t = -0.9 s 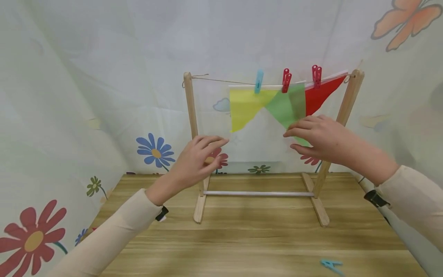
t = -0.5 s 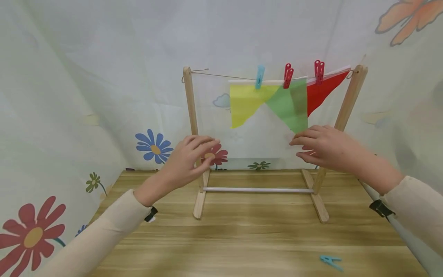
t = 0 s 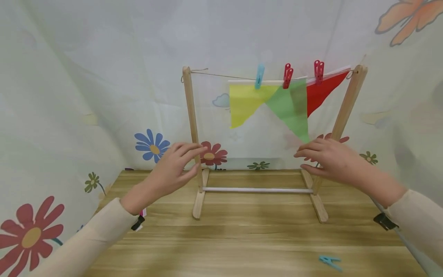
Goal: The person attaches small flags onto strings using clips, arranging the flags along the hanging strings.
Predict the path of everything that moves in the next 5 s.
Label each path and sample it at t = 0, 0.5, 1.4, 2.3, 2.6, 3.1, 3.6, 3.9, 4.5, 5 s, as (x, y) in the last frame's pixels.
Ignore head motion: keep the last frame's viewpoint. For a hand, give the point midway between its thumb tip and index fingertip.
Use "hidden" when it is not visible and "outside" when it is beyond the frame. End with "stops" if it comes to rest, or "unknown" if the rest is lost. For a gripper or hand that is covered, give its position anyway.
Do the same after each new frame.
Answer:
pink triangular flag: (143, 212) (143, 212) (143, 212) (143, 212) (143, 212) (143, 212) (141, 197) (142, 196) (145, 189) (146, 186)
left hand: (200, 157) (198, 167) (189, 181) (156, 194) (146, 198) (142, 205) (143, 204) (142, 205) (142, 200) (146, 198)
right hand: (293, 163) (298, 175) (304, 209) (320, 246) (323, 251) (326, 255) (318, 248) stops

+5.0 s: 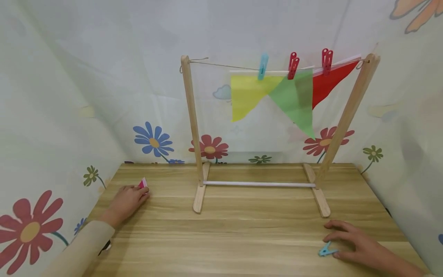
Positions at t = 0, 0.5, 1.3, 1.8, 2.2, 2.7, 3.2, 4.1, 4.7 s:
pink triangular flag: (141, 187) (153, 185) (176, 181) (178, 185) (184, 176) (190, 169) (204, 163) (213, 157) (219, 128)
light blue clothespin: (326, 251) (327, 251) (321, 243) (317, 223) (310, 200) (306, 183) (301, 161) (284, 142) (274, 120)
left hand: (146, 192) (152, 184) (168, 170) (175, 169) (180, 166) (188, 158) (201, 152) (215, 145) (216, 117)
right hand: (321, 244) (321, 244) (317, 238) (313, 220) (308, 200) (305, 182) (299, 161) (286, 143) (277, 122)

